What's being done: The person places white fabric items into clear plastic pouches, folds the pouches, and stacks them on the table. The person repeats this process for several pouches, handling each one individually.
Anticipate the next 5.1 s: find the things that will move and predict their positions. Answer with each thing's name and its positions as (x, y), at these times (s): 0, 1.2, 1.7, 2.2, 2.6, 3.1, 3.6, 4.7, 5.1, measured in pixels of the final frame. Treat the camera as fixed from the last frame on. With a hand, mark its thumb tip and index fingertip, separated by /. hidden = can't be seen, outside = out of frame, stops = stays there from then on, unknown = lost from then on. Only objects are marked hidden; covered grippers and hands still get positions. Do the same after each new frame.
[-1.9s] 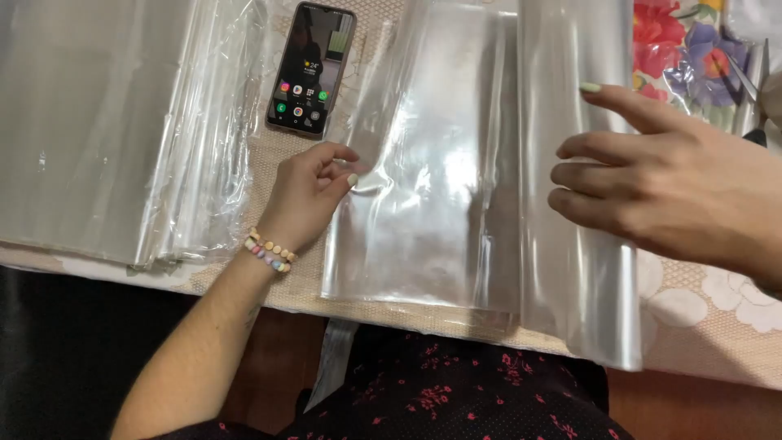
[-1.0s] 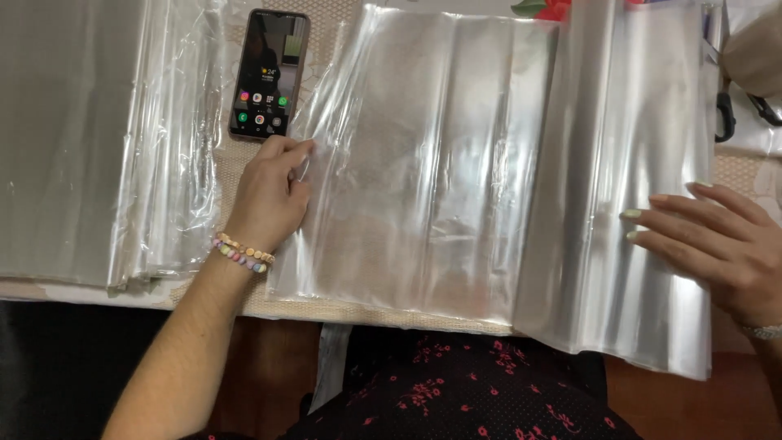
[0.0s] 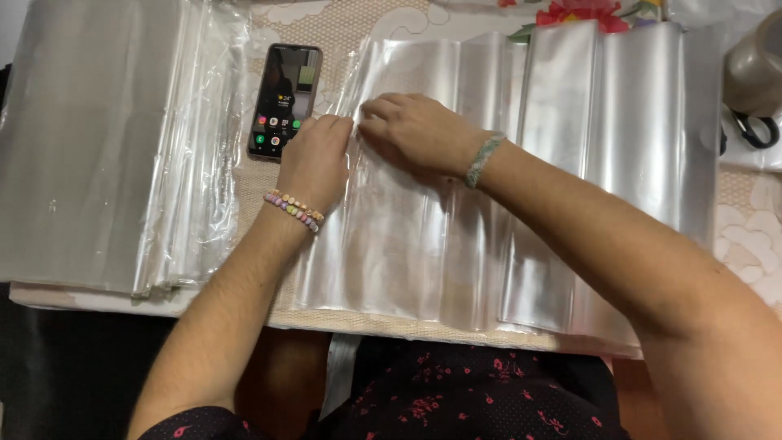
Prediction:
creased clear plastic sheets: (519, 196) (507, 175) (510, 174) (513, 176) (501, 185) (513, 184) (515, 185) (497, 192) (502, 190)
left hand: (341, 145)/(348, 135) (355, 116)/(361, 63) (336, 80)/(319, 24) (307, 77)/(320, 50) (412, 153)/(427, 121) (558, 98)/(520, 70) (601, 20)/(576, 31) (664, 53)/(687, 19) (677, 178)/(662, 170)
right hand: (379, 139)/(363, 127) (375, 132)/(369, 129) (378, 131)/(369, 126) (384, 142)/(354, 114) (405, 116)/(366, 24) (565, 218)/(573, 160) (561, 223)/(551, 186) (650, 154)/(662, 129) (681, 156)/(715, 126)

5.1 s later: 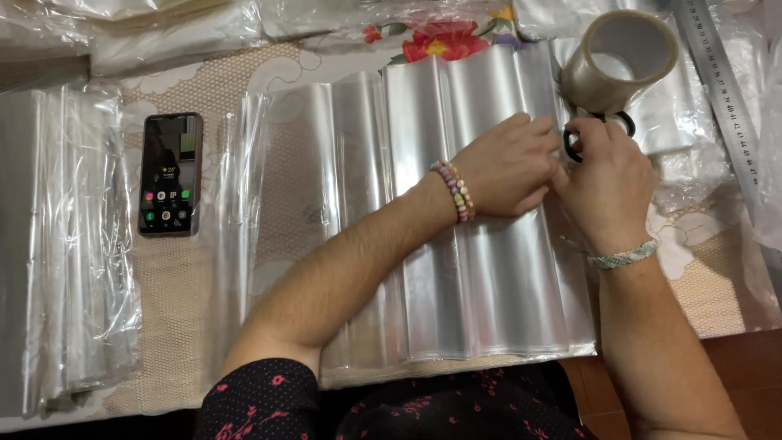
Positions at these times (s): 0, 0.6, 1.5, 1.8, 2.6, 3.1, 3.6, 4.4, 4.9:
creased clear plastic sheets: (403, 220) (396, 218) (384, 215) (388, 218) (399, 213) (418, 206) (384, 212) (371, 215) (371, 214)
left hand: (547, 187)/(534, 181) (518, 232)/(535, 228) (516, 219)/(528, 204) (524, 152)/(512, 175) (526, 167)/(519, 170) (251, 172)/(259, 147) (184, 195)/(159, 217) (168, 223)/(151, 200) (205, 207)/(193, 168)
right hand: (552, 162)/(573, 130) (547, 152)/(572, 144) (538, 150)/(526, 159) (526, 157)/(524, 147) (544, 153)/(538, 160) (541, 154)/(534, 144) (552, 158)/(559, 173) (371, 273)/(326, 256) (291, 254)/(296, 230)

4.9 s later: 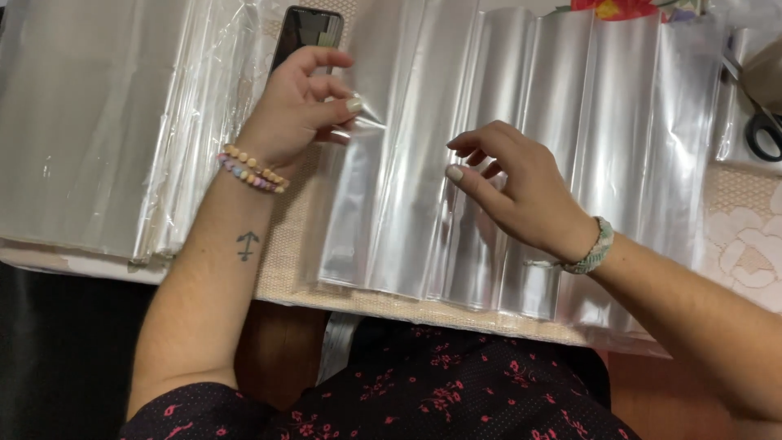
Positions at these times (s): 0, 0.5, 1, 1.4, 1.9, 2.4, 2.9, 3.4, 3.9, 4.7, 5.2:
creased clear plastic sheets: (513, 159) (523, 163) (522, 164) (532, 159) (531, 159) (535, 164) (534, 164) (536, 158) (517, 160) (513, 161) (514, 165)
left hand: (355, 107)/(351, 65) (582, 131)/(559, 42) (498, 182)/(493, 122) (502, 229)/(518, 146) (445, 157)/(418, 99) (386, 132)/(350, 49) (410, 180)/(424, 119) (340, 153)/(360, 101) (345, 158)/(356, 137) (348, 162)/(356, 130) (337, 173)/(351, 136)
right hand: (452, 170)/(449, 151) (618, 94)/(548, 104) (615, 166)/(606, 139) (677, 166)/(672, 145) (682, 169)/(671, 153) (687, 163)/(670, 146) (689, 165)/(703, 180) (693, 167)/(714, 184) (686, 153)/(693, 172) (664, 149)/(761, 86) (493, 114)/(509, 78)

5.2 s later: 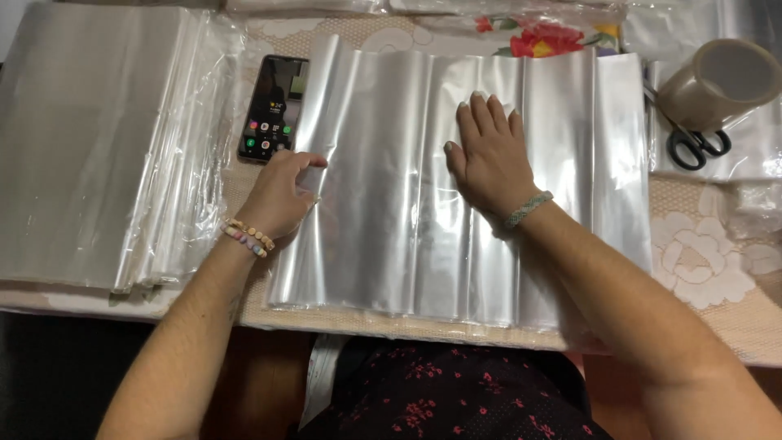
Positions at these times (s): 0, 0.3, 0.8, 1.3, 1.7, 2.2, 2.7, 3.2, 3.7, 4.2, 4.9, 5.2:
creased clear plastic sheets: (470, 186) (473, 188) (473, 188) (473, 188) (473, 188) (473, 188) (473, 188) (473, 188) (473, 188) (473, 188) (461, 192) (458, 195)
black smartphone: (274, 109) (274, 109) (274, 109) (274, 109) (274, 109) (270, 108) (272, 105) (269, 101) (308, 100) (298, 110) stops
left hand: (312, 201)/(323, 167) (381, 118)/(368, 112) (458, 72)/(447, 65) (355, 110)/(346, 80) (341, 112)/(332, 86) (279, 146)/(241, 88) (297, 155)/(249, 99) (285, 147)/(226, 78) (325, 146)/(269, 100) (378, 156)/(372, 109) (595, 211)/(588, 161) (594, 220)/(591, 163)
right hand: (448, 142)/(461, 110) (445, 141)/(459, 124) (470, 111)/(463, 119) (474, 108)/(457, 113) (438, 84)/(446, 79) (350, 132)/(329, 106) (342, 131)/(318, 106) (343, 132)/(321, 104) (360, 124)/(337, 91) (418, 105)/(386, 79) (617, 194)/(635, 185) (605, 188)/(616, 180)

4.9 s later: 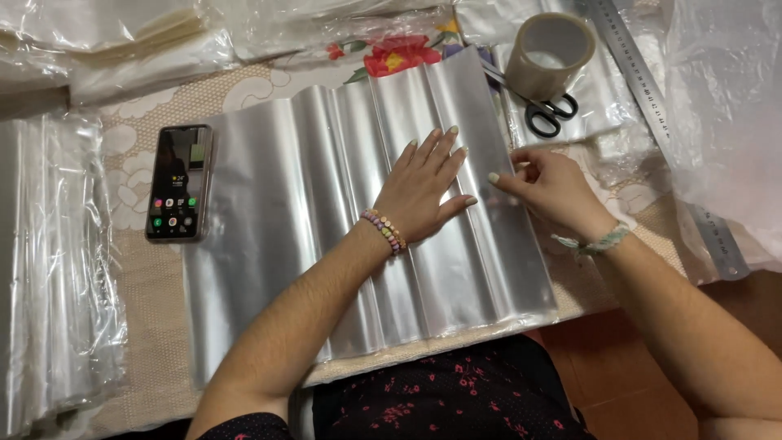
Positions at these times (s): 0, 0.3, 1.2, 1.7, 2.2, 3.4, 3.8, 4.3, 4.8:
creased clear plastic sheets: (360, 214) (357, 218) (340, 227) (343, 222) (364, 217) (364, 211) (366, 208) (335, 199) (326, 209)
left hand: (477, 200)/(463, 153) (478, 208)/(466, 155) (448, 173)/(438, 174) (453, 167)/(445, 170) (468, 199)/(465, 147) (194, 249)/(177, 261) (199, 251)/(191, 264) (155, 251)/(145, 270) (367, 167)/(339, 126)
right hand: (493, 178)/(511, 162) (481, 175)/(493, 164) (464, 148)/(444, 106) (470, 83)/(485, 61) (474, 105)/(487, 55) (454, 115)/(493, 126) (450, 112)/(480, 130) (435, 107)/(440, 112) (413, 81)/(434, 57)

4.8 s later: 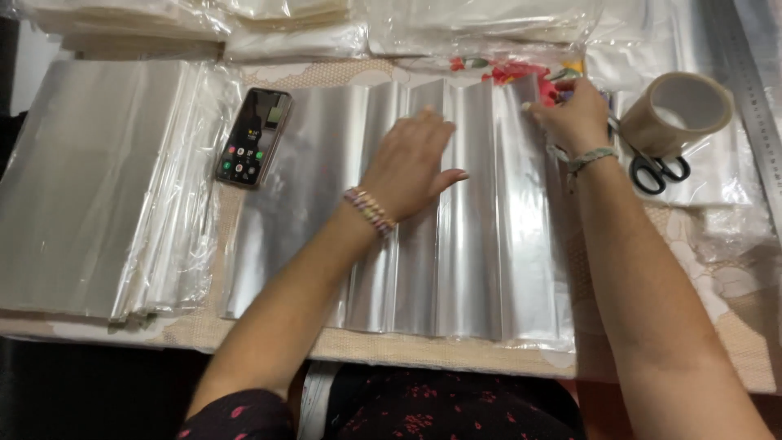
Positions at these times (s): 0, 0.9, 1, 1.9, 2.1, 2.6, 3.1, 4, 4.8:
stack of whitish plastic pouches: (477, 22) (477, 22) outside outside outside outside outside outside (473, 84)
left hand: (466, 177)/(454, 134) (489, 157)/(472, 113) (488, 154)/(473, 109) (423, 29)/(422, 44) (406, 44)/(417, 44) (394, 21)/(392, 15) outside (400, 92)/(403, 76) (404, 139)/(403, 109)
right hand: (525, 110)/(551, 92) (477, 35)/(474, 2) (482, 34)/(481, 10) (539, 32)/(540, 31) (502, 36)/outside (475, 21)/outside (482, 23)/outside (543, 39)/(530, 42) (546, 137)/(551, 125)

